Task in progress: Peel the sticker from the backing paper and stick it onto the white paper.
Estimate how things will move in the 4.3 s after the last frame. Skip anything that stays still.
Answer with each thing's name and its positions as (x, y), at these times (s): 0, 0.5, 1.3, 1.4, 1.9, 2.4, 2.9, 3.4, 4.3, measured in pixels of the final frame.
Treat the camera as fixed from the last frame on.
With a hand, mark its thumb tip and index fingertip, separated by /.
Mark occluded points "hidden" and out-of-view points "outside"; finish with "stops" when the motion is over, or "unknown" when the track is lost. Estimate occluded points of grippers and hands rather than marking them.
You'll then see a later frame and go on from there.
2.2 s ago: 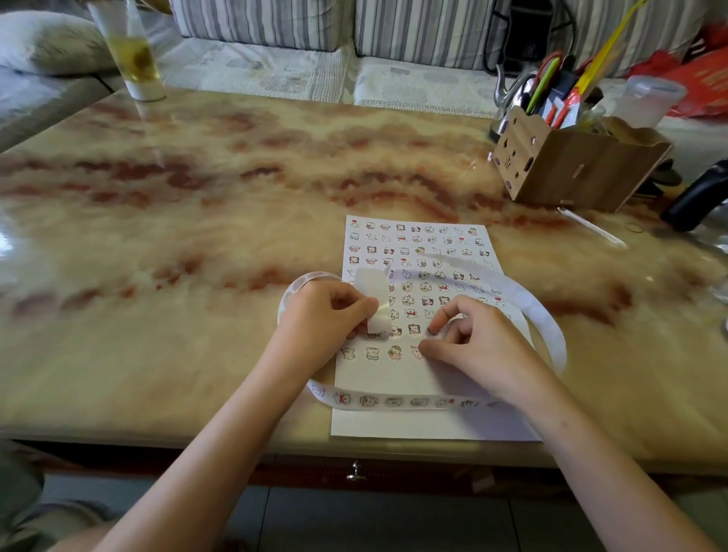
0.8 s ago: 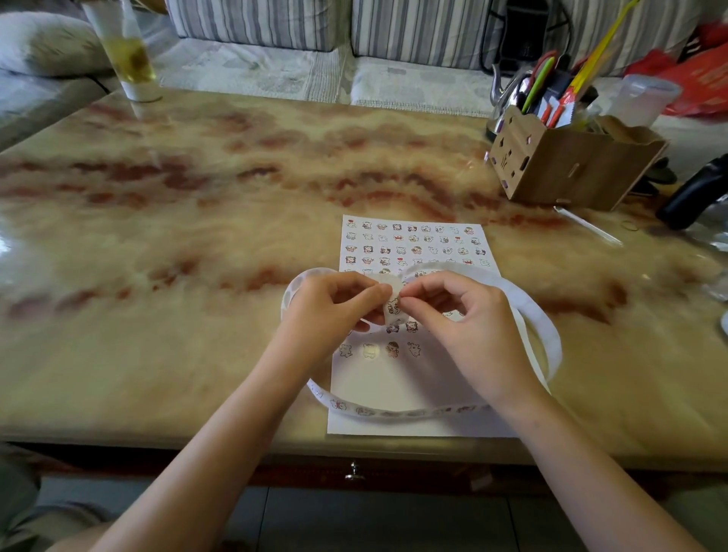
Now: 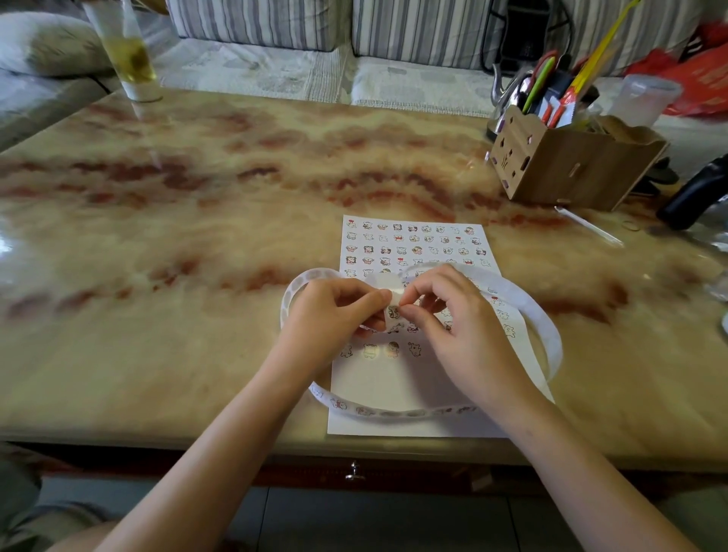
small round cartoon sticker: (395, 312) (426, 323) (437, 349) stops
left hand: (387, 292)/(391, 307) (377, 295)/(379, 314) (376, 301)/(374, 322) (375, 301)/(374, 322) (377, 301)/(375, 322) (376, 303)/(378, 325) (377, 298)/(378, 319) (380, 270)/(386, 291) (401, 291)/(406, 302)
right hand: (397, 306)/(401, 307) (426, 315)/(428, 313) (432, 341)/(438, 342) (430, 341)/(437, 343) (430, 345)/(436, 345) (428, 346)/(440, 338) (435, 329)/(439, 328) (409, 302)/(418, 288) (412, 307)/(411, 300)

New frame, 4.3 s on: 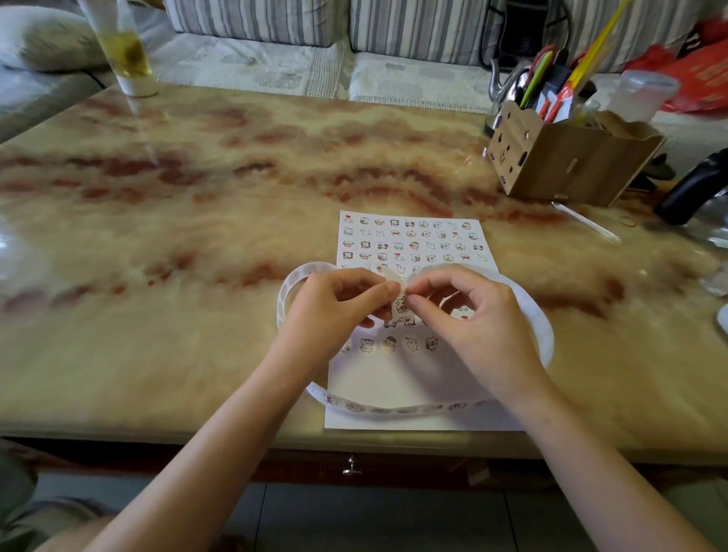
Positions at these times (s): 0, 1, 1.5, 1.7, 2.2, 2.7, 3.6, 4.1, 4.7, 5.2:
small round cartoon sticker: (402, 304) (449, 318) (455, 343) stops
small red-accented cartoon sticker: hidden hidden hidden hidden hidden hidden (406, 306) (410, 303) (411, 311) (442, 316)
left hand: (397, 285)/(401, 296) (385, 293)/(387, 309) (384, 302)/(383, 318) (384, 303)/(383, 320) (384, 303)/(383, 318) (383, 305)/(381, 321) (388, 267)/(393, 286) (405, 284)/(408, 297) (406, 287)/(407, 306) (397, 296)/(394, 315)
right hand: (408, 301)/(407, 294) (452, 313)/(453, 315) (455, 336)/(457, 335) (454, 337)/(455, 337) (450, 339)/(454, 340) (443, 341)/(457, 336) (412, 304)/(415, 291) (417, 299)/(415, 291) (411, 310)/(418, 306) (442, 315)/(447, 315)

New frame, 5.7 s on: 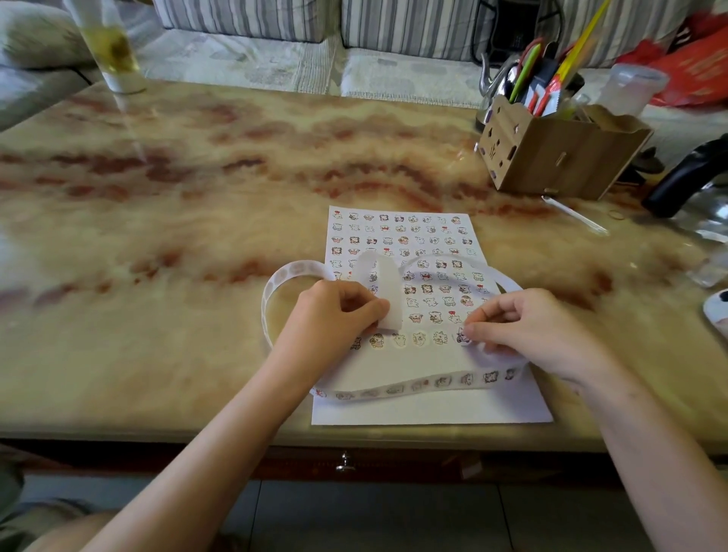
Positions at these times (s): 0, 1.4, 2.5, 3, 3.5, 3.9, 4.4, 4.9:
small square-framed cartoon sticker: hidden hidden (411, 302) (412, 307) (422, 310) (478, 334) stops
left hand: (383, 302)/(380, 322) (382, 305)/(379, 324) (403, 286)/(408, 297) (406, 288)/(411, 299) (392, 288)/(394, 305) (393, 304)/(393, 321) stops
right hand: (462, 334)/(464, 331) (454, 335)/(469, 321) (415, 295)/(416, 289) (416, 299)/(419, 297) (425, 307)/(428, 308) (477, 327)/(477, 329) (478, 333)/(482, 333) (477, 332)/(480, 334)

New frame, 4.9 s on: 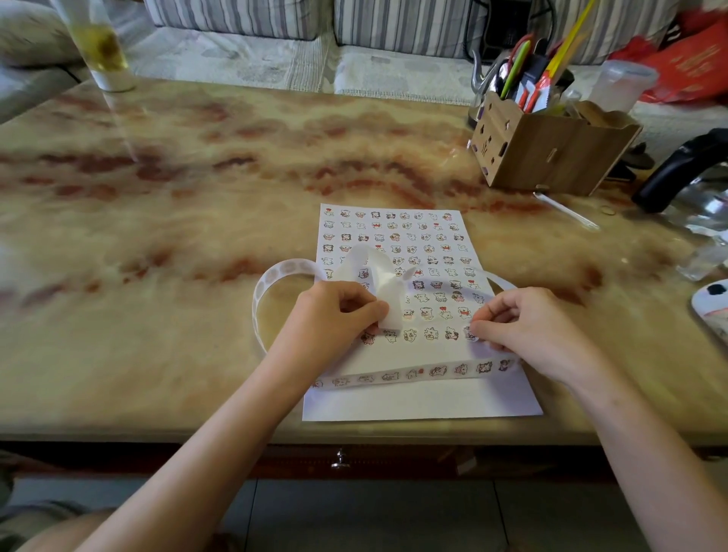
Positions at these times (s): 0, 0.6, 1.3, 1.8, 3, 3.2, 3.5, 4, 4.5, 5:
small round cartoon sticker: hidden hidden hidden (400, 296) (413, 318) (432, 318) (480, 327) (491, 331) stops
left hand: (384, 304)/(382, 320) (383, 304)/(383, 321) (380, 283)/(384, 298) (380, 262)/(392, 285) (389, 294)/(390, 306) (385, 296)/(388, 311) (386, 302)/(387, 316) stops
right hand: (468, 328)/(472, 330) (461, 332)/(474, 321) (453, 293)/(456, 298) (407, 295)/(407, 286) (407, 319)/(413, 317) (431, 319)/(436, 318) (477, 325)/(482, 323) (489, 328)/(493, 326) (488, 330)/(493, 328) (482, 330)/(491, 329)

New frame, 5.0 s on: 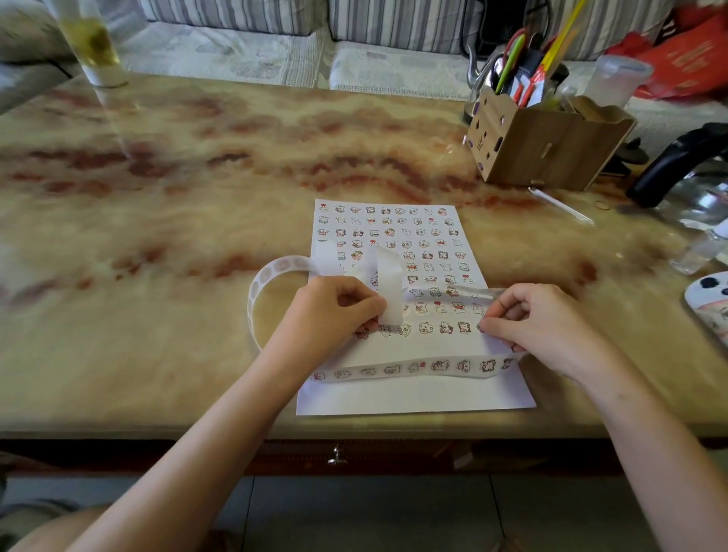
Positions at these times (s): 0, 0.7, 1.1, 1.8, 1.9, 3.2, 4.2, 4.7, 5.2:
long white sticker backing strip: (396, 369) (393, 375) (390, 382) (385, 384) (384, 383) (356, 379) (334, 384) (330, 385) (337, 382)
small cartoon sticker: hidden hidden (392, 285) (389, 283) (388, 284) (322, 350) (315, 355) stops
left hand: (380, 301)/(381, 313) (379, 297)/(381, 311) (369, 252)/(375, 262) (382, 273)/(383, 281) (381, 272)/(384, 279) (341, 281)/(339, 288) (341, 287)/(337, 293) stops
right hand: (477, 324)/(486, 323) (476, 317)/(485, 314) (400, 288)/(403, 275) (393, 278)/(392, 270) (394, 280)/(391, 274) (329, 343)/(329, 348) (325, 338)/(325, 347) (323, 343)/(325, 352) (321, 346)/(333, 331)

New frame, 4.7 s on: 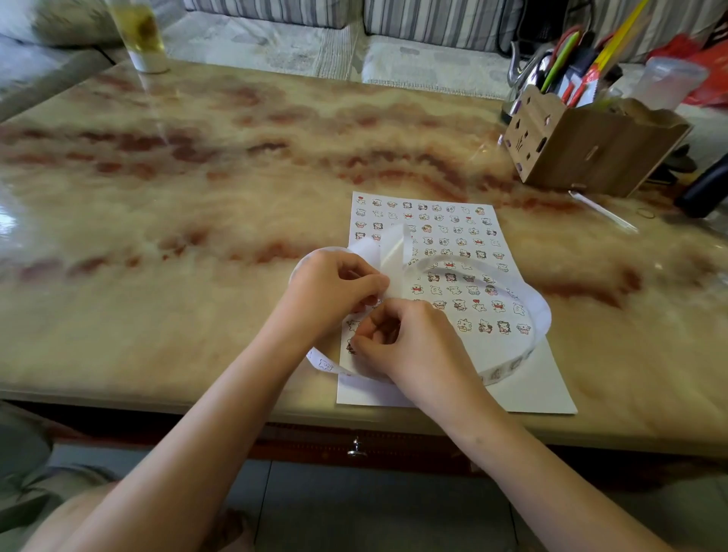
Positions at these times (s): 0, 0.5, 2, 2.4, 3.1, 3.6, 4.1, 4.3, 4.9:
long white sticker backing strip: (366, 377) (373, 374) (392, 375) (394, 375) (391, 377) (388, 378) (383, 381) (383, 382) (389, 379)
small cartoon sticker with red heart: hidden hidden (401, 276) (396, 283) (378, 341) stops
left hand: (382, 280)/(377, 288) (381, 280)/(377, 290) (393, 254)/(398, 267) (389, 255)/(392, 273) (380, 271)/(380, 289) stops
right hand: (362, 335)/(364, 343) (359, 337)/(373, 323) (407, 270)/(406, 263) (401, 279)/(405, 277) (384, 335)/(387, 339) (380, 337)/(385, 342) (382, 337)/(384, 341) (379, 336)/(383, 340) (369, 333)/(401, 315)

